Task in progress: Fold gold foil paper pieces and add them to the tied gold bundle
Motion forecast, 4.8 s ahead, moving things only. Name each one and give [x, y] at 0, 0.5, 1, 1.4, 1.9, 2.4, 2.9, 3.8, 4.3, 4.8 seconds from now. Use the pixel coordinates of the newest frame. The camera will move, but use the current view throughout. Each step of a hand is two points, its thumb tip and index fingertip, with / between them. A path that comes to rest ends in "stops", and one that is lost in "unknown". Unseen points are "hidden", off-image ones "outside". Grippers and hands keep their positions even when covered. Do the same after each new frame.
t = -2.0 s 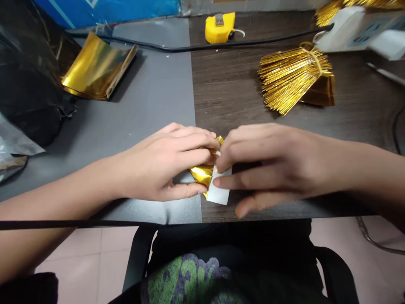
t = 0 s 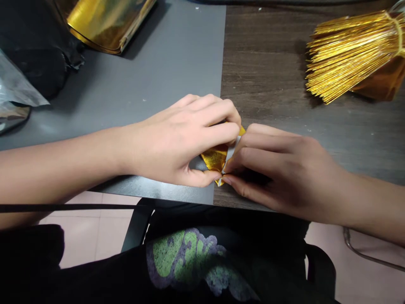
left hand: [217, 171]/[223, 153] [216, 171]/[225, 152] [215, 168]/[226, 150] [216, 167]/[224, 152] [216, 168]/[225, 152] [215, 170]/[225, 154] [216, 168]/[227, 156] [211, 170]/[224, 155] [207, 167]/[230, 152] [210, 172]/[208, 171]
right hand: [227, 172]/[232, 179] [229, 175]/[234, 181] [240, 190]/[235, 189] [252, 196]/[238, 200] [246, 196]/[238, 198] [236, 196]/[232, 192] [248, 202]/[232, 199] [255, 183]/[243, 178] [257, 160]/[241, 148] [265, 154]/[249, 155]

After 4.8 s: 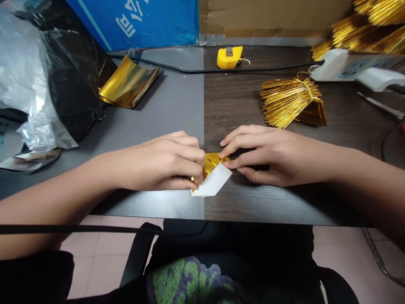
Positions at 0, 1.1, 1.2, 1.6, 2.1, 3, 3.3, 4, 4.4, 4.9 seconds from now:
folded gold foil paper piece: [211, 173] [216, 173] [216, 173] [218, 172] [218, 171] [218, 170] [216, 179] [216, 206] [215, 202] [216, 199]
left hand: [199, 189]/[198, 189] [212, 196]/[202, 188] [213, 195]/[202, 187] [213, 191]/[205, 182] [208, 193]/[203, 185] [199, 194]/[208, 187] [198, 222]/[204, 196] [195, 221]/[198, 220] [194, 216]/[193, 216] [192, 208]/[188, 211]
right hand: [240, 172]/[229, 174] [238, 165]/[238, 177] [238, 166]/[237, 178] [239, 169]/[241, 181] [241, 169]/[241, 181] [250, 174]/[241, 181] [248, 202]/[233, 194] [243, 221]/[236, 218] [244, 216]/[239, 217] [242, 206]/[245, 213]

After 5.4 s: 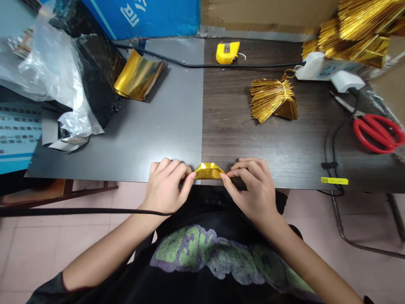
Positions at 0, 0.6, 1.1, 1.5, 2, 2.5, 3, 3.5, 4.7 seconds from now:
folded gold foil paper piece: [209, 171] [208, 171] [208, 172] [210, 172] [203, 172] [198, 174] [208, 169] [208, 179] [265, 123]
left hand: [193, 172]/[187, 179] [193, 173]/[187, 179] [193, 173]/[188, 179] [193, 173]/[187, 179] [193, 173]/[187, 178] [187, 181]/[190, 173] [194, 182]/[200, 173] [194, 176]/[200, 179] [255, 126]/[254, 127]
right hand: [226, 173]/[228, 178] [226, 172]/[229, 177] [226, 171]/[230, 177] [231, 171]/[234, 178] [205, 192]/[203, 172] [207, 188]/[201, 171] [215, 188]/[206, 171] [223, 183]/[212, 176] [281, 109]/[291, 66]

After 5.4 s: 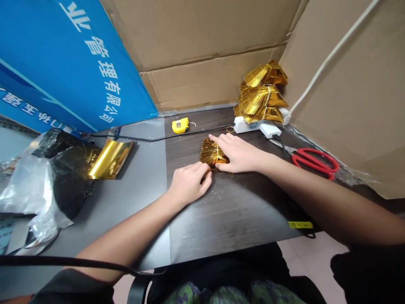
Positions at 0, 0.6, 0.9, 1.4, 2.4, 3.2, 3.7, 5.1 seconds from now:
folded gold foil paper piece: [209, 172] [204, 173] hidden hidden [205, 201] [209, 182] [208, 181] [206, 168]
left hand: [207, 171]/[204, 174] [206, 167]/[200, 175] [205, 167]/[200, 175] [209, 167]/[203, 171] [215, 177]/[215, 176] [208, 163]/[206, 162] [207, 164]/[206, 163] [208, 156]/[209, 161]

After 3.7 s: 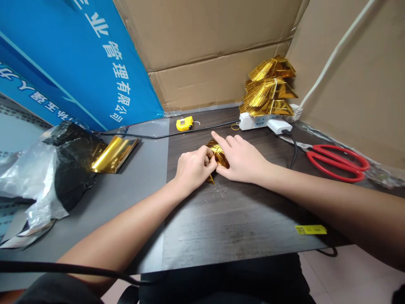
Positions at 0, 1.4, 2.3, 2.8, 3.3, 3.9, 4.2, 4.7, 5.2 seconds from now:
folded gold foil paper piece: [211, 178] [208, 162] [202, 165] [196, 170] [197, 168] [199, 170] [200, 170] [196, 164] [195, 168]
left hand: [209, 159]/[209, 159] [210, 149]/[211, 153] [215, 157]/[213, 161] [210, 155]/[209, 156] [209, 153]/[207, 155] [207, 156]/[207, 157] [208, 154]/[206, 155] [191, 141]/[197, 143] [190, 131]/[185, 126]
right hand: [216, 163]/[213, 133] [216, 164]/[217, 130] [216, 163]/[214, 135] [217, 162]/[212, 147] [214, 159]/[211, 156] [217, 156]/[213, 154] [217, 157]/[212, 154] [217, 157]/[201, 147] [214, 156]/[199, 146]

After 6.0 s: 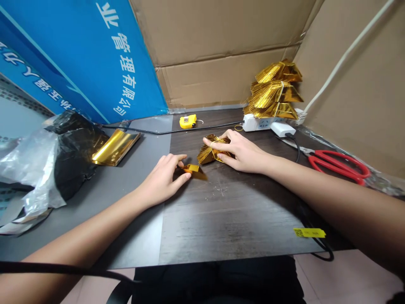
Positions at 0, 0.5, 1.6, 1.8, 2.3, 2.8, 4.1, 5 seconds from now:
folded gold foil paper piece: [193, 171] [197, 168] [204, 180] [205, 179] [206, 183] [200, 180] [196, 163] [209, 156]
left hand: [190, 174]/[187, 159] [192, 169]/[188, 171] [198, 183]/[206, 173] [204, 187]/[209, 177] [202, 178]/[207, 181] [204, 180]/[202, 173] [203, 163]/[197, 166] [205, 153]/[205, 153]

